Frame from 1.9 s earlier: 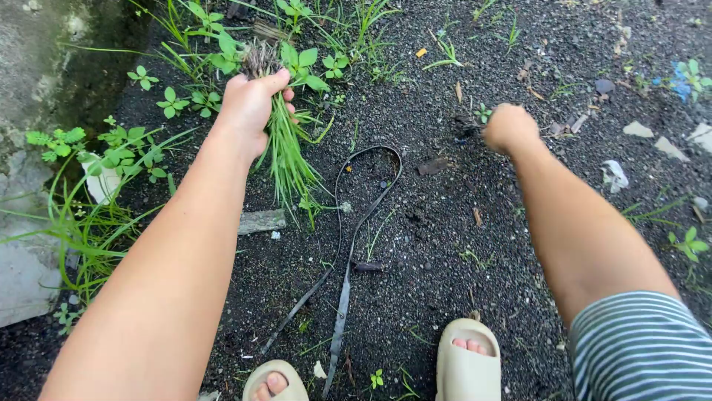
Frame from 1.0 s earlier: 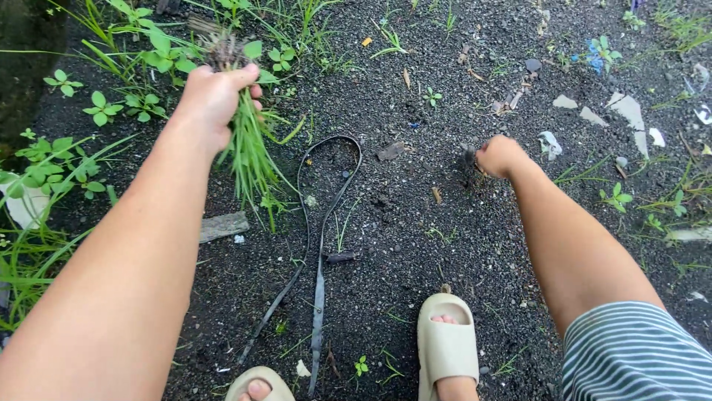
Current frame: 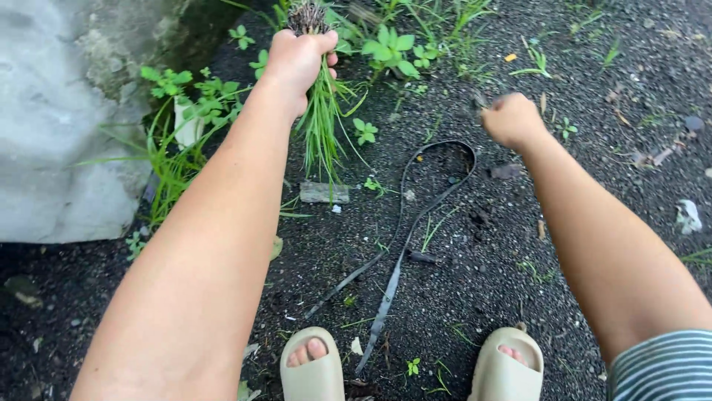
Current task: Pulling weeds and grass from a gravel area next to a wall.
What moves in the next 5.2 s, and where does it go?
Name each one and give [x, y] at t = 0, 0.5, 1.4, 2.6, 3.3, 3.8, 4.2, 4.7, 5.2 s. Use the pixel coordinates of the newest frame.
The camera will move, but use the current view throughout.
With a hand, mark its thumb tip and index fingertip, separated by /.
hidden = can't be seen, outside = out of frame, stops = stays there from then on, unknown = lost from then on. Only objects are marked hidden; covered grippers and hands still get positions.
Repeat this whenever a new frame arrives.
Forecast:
bundle of uprooted grass and weeds: [317, 84] [287, 93] [273, 100] [292, 89] [296, 86] [305, 98] [300, 76] [351, 105] [342, 96]
small grass tuft with muddy roots: [484, 107] [420, 127] [369, 142] [378, 181] [376, 156] [372, 69] [317, 70] hidden hidden
small broadleaf seedling: [365, 131] [365, 131] [354, 130] [370, 180] [371, 154] [362, 85] [309, 78] hidden hidden
left hand: [335, 35]/[332, 45] [300, 47]/[297, 57] [285, 54]/[284, 64] [306, 44]/[303, 56] [311, 37]/[310, 46] [327, 53]/[314, 62] [322, 21]/[323, 40] [357, 55]/[350, 57] [354, 47]/[344, 49]
right hand: [484, 116]/[492, 122] [420, 120]/[423, 125] [359, 136]/[357, 131] [377, 190]/[376, 188] [385, 169]/[388, 162] [365, 76]/[360, 81] [307, 90]/[310, 59] [449, 66]/[443, 54] [490, 27]/[488, 20]

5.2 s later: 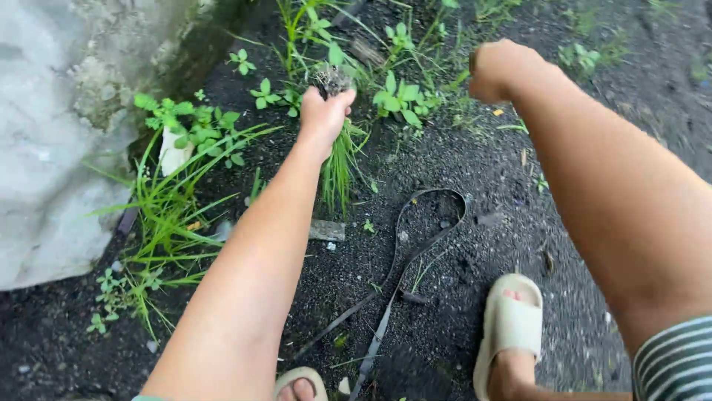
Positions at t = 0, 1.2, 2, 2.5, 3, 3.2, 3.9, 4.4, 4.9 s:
bundle of uprooted grass and weeds: [337, 136] [259, 103] [233, 141] [263, 120] [268, 115] [269, 119] [271, 115] stops
leafy grass clump with roots: [458, 109] [378, 155] [371, 153] [366, 66] [402, 65] [405, 139] [419, 73] [447, 110] [438, 125]
left hand: [352, 92]/[343, 93] [263, 28]/[252, 38] [247, 85]/[235, 91] [285, 70]/[276, 73] [289, 64]/[279, 70] [288, 66]/[277, 70] [292, 66]/[284, 68] stops
right hand: [479, 86]/[478, 78] [373, 152]/[371, 152] [363, 146]/[362, 144] [378, 61]/[378, 65] [404, 75]/[402, 77] [408, 137]/[411, 139] [432, 73]/[432, 74] [433, 108]/[433, 107] [439, 118]/[440, 121]

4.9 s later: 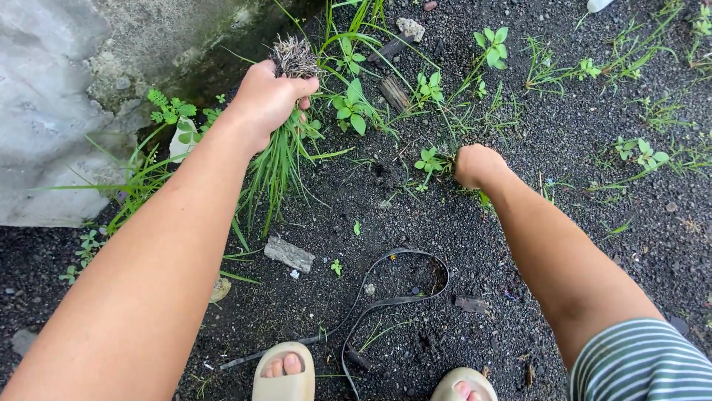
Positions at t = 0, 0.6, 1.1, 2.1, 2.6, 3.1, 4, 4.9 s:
bundle of uprooted grass and weeds: [283, 126] [291, 123] [297, 124] [298, 127] [293, 126] [294, 124] [281, 127] [290, 128]
leafy grass clump with roots: [467, 176] [483, 104] [516, 98] [469, 154] [469, 175] [486, 171] [486, 196] [507, 142]
left hand: [315, 84]/[306, 85] [327, 82]/[320, 82] [331, 82]/[325, 83] [331, 86]/[322, 86] [327, 85]/[318, 85] [330, 86]/[321, 87] [317, 86]/[311, 86] [330, 87]/[321, 85]
right hand: [469, 170]/[471, 172] [486, 126]/[489, 128] [507, 127]/[512, 125] [474, 169]/[473, 161] [477, 180]/[475, 178] [494, 176]/[498, 181] [489, 190]/[487, 187] [506, 148]/[512, 146]

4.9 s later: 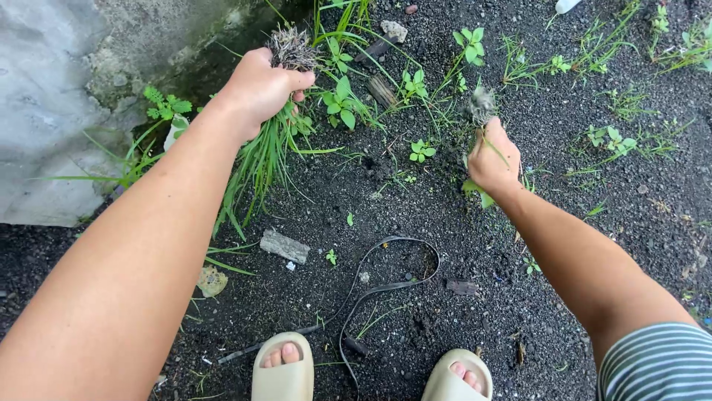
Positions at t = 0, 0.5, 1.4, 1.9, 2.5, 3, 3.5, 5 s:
bundle of uprooted grass and weeds: [275, 117] [286, 114] [331, 92] [390, 104] [258, 88] [120, 139] [80, 168] [147, 152]
leafy grass clump with roots: [481, 128] [442, 131] [353, 71] hidden hidden hidden hidden hidden
broadleaf weed: [340, 102] [340, 102] [340, 102] [340, 102] [340, 102] [340, 102] [303, 128] [328, 133]
left hand: [311, 77]/[302, 76] [319, 79]/[311, 80] [352, 51]/[344, 47] [406, 56]/[390, 45] [254, 40]/[241, 38] [116, 84]/[108, 89] [79, 118]/[66, 119] [158, 113]/[150, 113]
right hand: [480, 134]/[486, 132] [434, 122]/[436, 123] [363, 125]/[364, 75] [486, 62]/[487, 39] [430, 70]/[428, 52] [299, 155]/[294, 148] [305, 133]/[309, 135] [336, 137]/[342, 135]

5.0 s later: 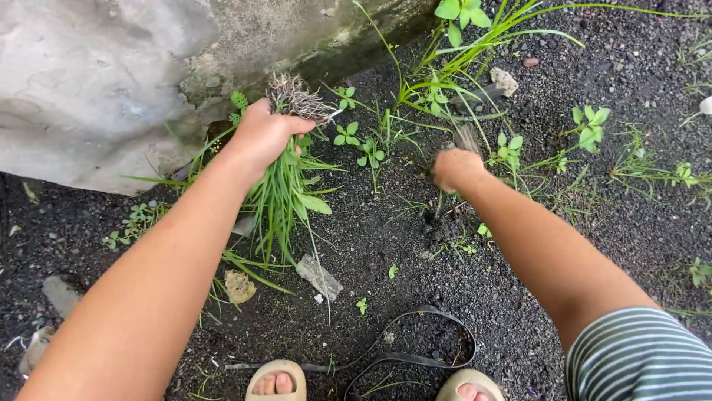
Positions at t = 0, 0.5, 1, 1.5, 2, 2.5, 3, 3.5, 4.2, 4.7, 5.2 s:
bundle of uprooted grass and weeds: [284, 156] [273, 159] [263, 166] [254, 165] [289, 159] [277, 162] [281, 162] [295, 157] [292, 135] [229, 167] [216, 174]
broadleaf weed: [443, 173] [446, 180] [410, 152] [413, 160] [438, 101] [454, 98] [446, 111] [388, 104] [301, 137] hidden hidden
left hand: [309, 123]/[299, 117] [296, 126]/[285, 119] [285, 133]/[277, 128] [276, 132]/[270, 125] [314, 126]/[304, 118] [303, 129]/[289, 123] [310, 128]/[298, 121] [317, 120]/[307, 116] [304, 90]/[285, 85] [241, 127]/[223, 121] [231, 139]/[212, 129]
right hand: [448, 177]/[452, 175] [444, 167]/[453, 167] [408, 144]/[415, 144] [411, 146]/[421, 151] [435, 120]/[439, 115] [454, 114]/[454, 114] [443, 126]/[447, 124] [389, 110]/[390, 115] [331, 160]/[319, 106] [372, 140]/[365, 124] [391, 136]/[393, 135]

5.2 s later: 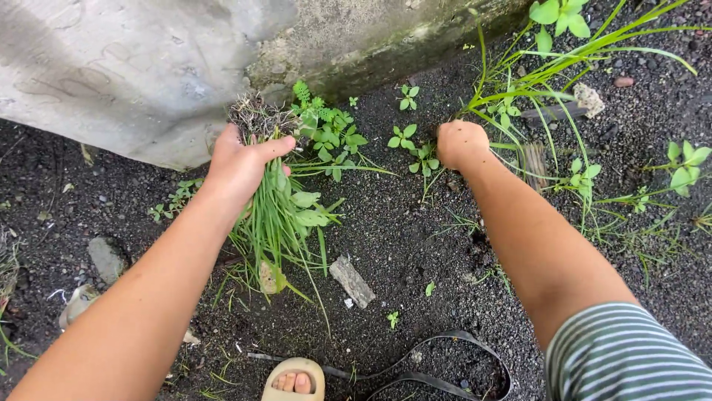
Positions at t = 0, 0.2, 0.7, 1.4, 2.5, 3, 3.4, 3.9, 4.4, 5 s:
bundle of uprooted grass and weeds: [270, 176] [277, 172] [281, 176] [285, 159] [352, 164] [338, 167] [358, 175] [359, 168] [307, 173] [303, 175]
thin grass tuft: [465, 114] [455, 114] [480, 110] [485, 109] [541, 155] [531, 147] [485, 159] [379, 155] hidden hidden
left hand: [290, 141]/[270, 128] [299, 140]/[280, 124] [301, 144]/[282, 130] [307, 127]/[285, 110] [378, 137]/[360, 120] [366, 144]/[351, 126] [387, 152]/[365, 137] [387, 120]/[367, 116] [327, 144]/[310, 131] [324, 149]/[307, 132]
right hand: [448, 144]/[449, 143] [443, 128]/[458, 119] [456, 123]/[456, 119] [470, 111]/[482, 107] [520, 176]/[525, 174] [528, 156]/[529, 155] [482, 161]/[479, 167] [385, 168]/[382, 154] [443, 205]/[438, 194] [429, 158]/[430, 156]

